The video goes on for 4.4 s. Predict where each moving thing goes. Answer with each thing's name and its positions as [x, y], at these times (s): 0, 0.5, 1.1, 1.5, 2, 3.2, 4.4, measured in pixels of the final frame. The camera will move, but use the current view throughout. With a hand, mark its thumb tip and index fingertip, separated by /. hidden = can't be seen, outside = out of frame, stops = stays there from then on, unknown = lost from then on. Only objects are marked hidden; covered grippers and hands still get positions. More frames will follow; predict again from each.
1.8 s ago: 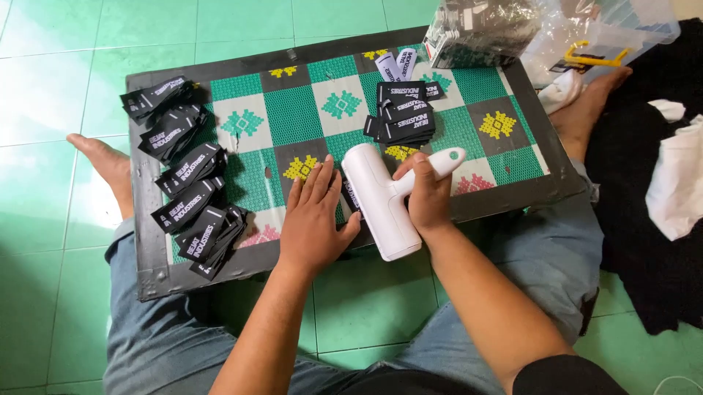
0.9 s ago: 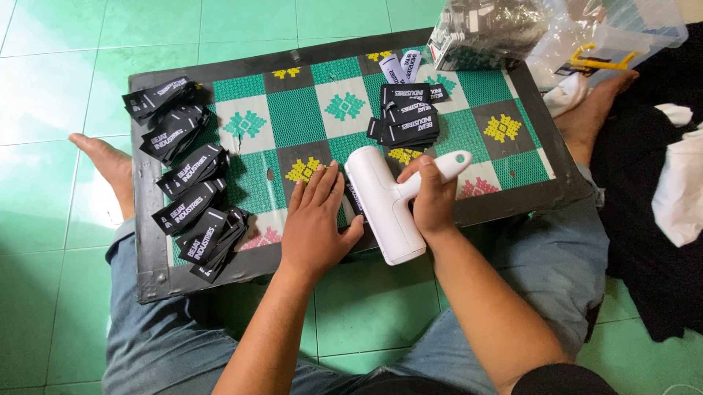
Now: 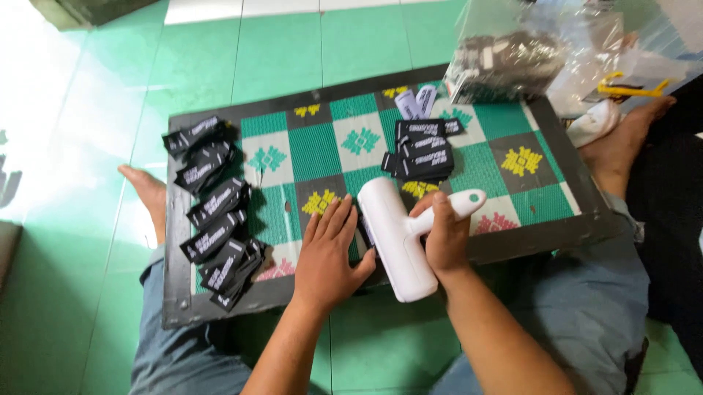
black fabric label with white lettering: [366, 232] [366, 238] [370, 234] [369, 228] [373, 231] [201, 255] [231, 266]
left hand: [372, 252]/[356, 209] [376, 250]/[363, 202] [377, 251]/[360, 202] [375, 249]/[358, 202] [374, 250]/[362, 210] [204, 273]/[190, 256] [249, 273]/[241, 246]
right hand: [442, 193]/[417, 217] [439, 197]/[419, 220] [437, 199]/[421, 219] [438, 201]/[422, 220] [454, 194]/[429, 212] [459, 195]/[424, 211] [450, 200]/[417, 215]

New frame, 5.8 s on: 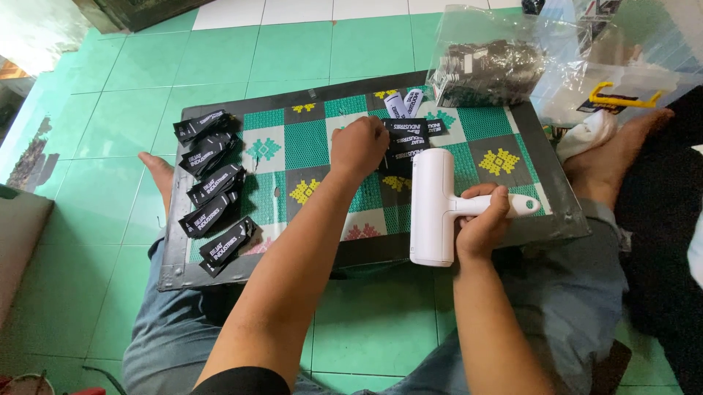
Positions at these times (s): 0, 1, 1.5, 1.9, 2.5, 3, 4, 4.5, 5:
white lint roller: [442, 206] [442, 207] [441, 208] [439, 209] [436, 206] [393, 236] [378, 237] [374, 243] [379, 243]
black fabric label with white lettering: hidden hidden hidden [378, 144] [350, 231] stops
left hand: [383, 135]/[381, 134] [409, 144]/[408, 135] [407, 148]/[406, 146] [385, 154]/[375, 133] [348, 243]/[353, 218] [348, 243]/[347, 208] [347, 246]/[344, 217] [349, 249]/[343, 215] [350, 251]/[344, 216]
right hand: [502, 185]/[463, 196] [501, 186]/[463, 199] [500, 188]/[465, 198] [499, 188]/[463, 199] [491, 183]/[459, 193] [442, 203]/[413, 220] [403, 205]/[390, 224] [399, 208]/[384, 228] [405, 208]/[391, 228]

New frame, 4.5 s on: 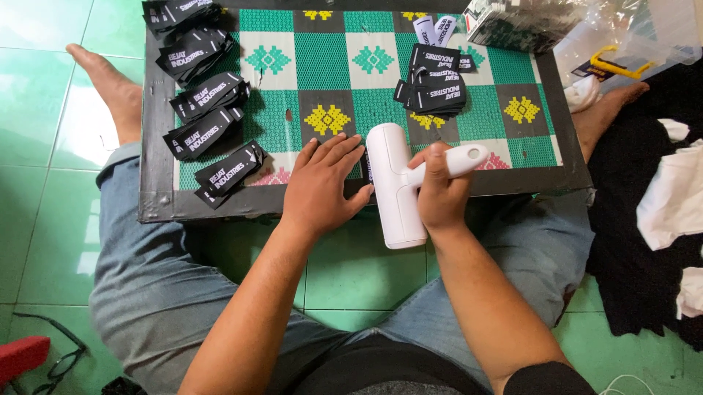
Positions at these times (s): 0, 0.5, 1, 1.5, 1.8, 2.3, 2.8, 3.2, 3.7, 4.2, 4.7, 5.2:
white lint roller: [403, 182] [408, 183] [407, 179] [408, 180] [399, 183] [399, 183] [400, 184] [405, 184] [417, 178] [421, 178] [418, 174] [403, 180]
left hand: [370, 188]/[363, 151] [370, 190]/[364, 152] [370, 193]/[362, 152] [372, 197]/[363, 153] [369, 199]/[361, 155] [368, 199]/[361, 156] [368, 198]/[361, 157] [367, 198]/[361, 156] [370, 195]/[360, 155] [367, 190]/[364, 165] [369, 189]/[361, 165] [354, 185]/[355, 173]
right hand: [438, 146]/[414, 167] [446, 146]/[422, 168] [440, 143]/[418, 165] [439, 144]/[418, 166] [425, 149]/[407, 171] [433, 148]/[409, 169] [435, 147]/[412, 170] [439, 148]/[417, 174] [466, 141]/[437, 162] [489, 148]/[444, 165] [482, 144]/[445, 162] [434, 146]/[416, 167]

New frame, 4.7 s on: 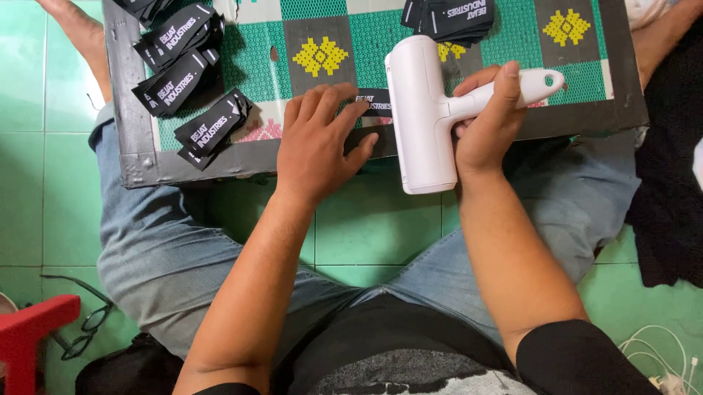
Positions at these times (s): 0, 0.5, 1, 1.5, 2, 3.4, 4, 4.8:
white lint roller: [431, 113] [412, 121] [407, 120] [422, 119] [410, 132] [433, 136] [436, 135] [425, 140]
black fabric label with white lettering: [370, 103] [359, 104] [355, 101] [361, 102] [354, 96] [363, 98] [367, 101] [360, 102]
left hand: [373, 135]/[363, 106] [356, 130]/[356, 116] [357, 125]/[355, 112] stops
right hand: [514, 68]/[465, 97] [451, 75]/[428, 105] [455, 71]/[430, 102] [472, 73]/[449, 102] [473, 87]/[432, 116] [492, 88]/[454, 118] [492, 90]/[455, 116] [488, 96]/[442, 120]

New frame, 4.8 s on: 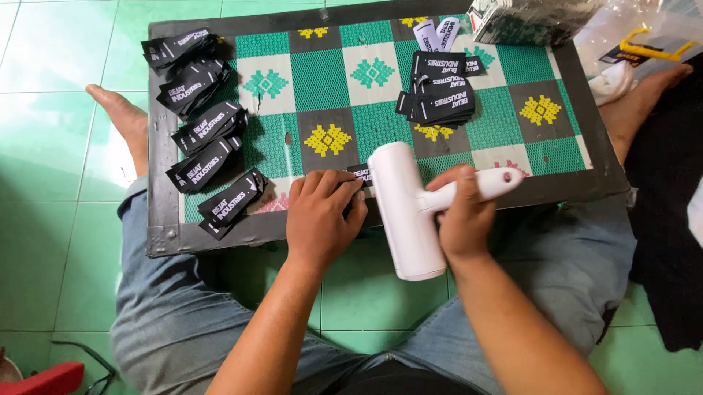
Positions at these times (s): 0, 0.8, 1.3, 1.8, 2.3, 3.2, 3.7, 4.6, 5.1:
white lint roller: [416, 206] [420, 207] [413, 199] [423, 169] [412, 175] [416, 180] [417, 181] [422, 189] [421, 195]
black fabric label with white lettering: [359, 176] [358, 175] [363, 184] [375, 178] [368, 171] [370, 172] [371, 175] [378, 183] [378, 191]
left hand: [357, 193]/[359, 186] [356, 193]/[358, 185] [357, 194]/[363, 181] [362, 188]/[373, 161] [372, 186]/[365, 159] [370, 181]/[363, 152] [369, 181]/[362, 151] [374, 194]/[367, 163] [374, 200]/[366, 169]
right hand: [466, 171]/[430, 189] [462, 167]/[437, 191] [465, 156]/[431, 177] [496, 140]/[448, 156] [472, 141]/[429, 159] [476, 135]/[434, 159] [478, 136]/[433, 159] [478, 158]/[444, 171] [479, 163]/[443, 183]

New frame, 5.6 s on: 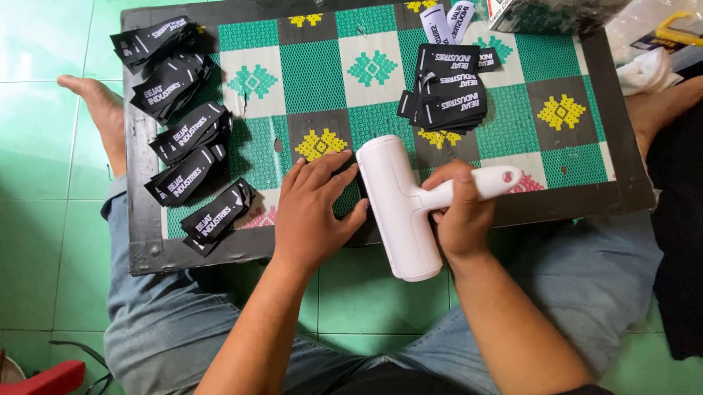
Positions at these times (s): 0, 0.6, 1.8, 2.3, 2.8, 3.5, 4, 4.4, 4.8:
white lint roller: [408, 204] [412, 205] [408, 208] [410, 207] [411, 209] [409, 207] [420, 188] [420, 191] [406, 197]
black fabric label with white lettering: [364, 197] [365, 196] [363, 198] [364, 199] [365, 199] [362, 197] [368, 187] [363, 167] [358, 169]
right hand: [463, 170]/[430, 190] [461, 168]/[433, 193] [459, 168]/[427, 193] [459, 169]/[431, 193] [466, 172]/[434, 198] [463, 166]/[430, 193] [501, 161]/[450, 176] [505, 162]/[449, 177] [455, 161]/[426, 180]

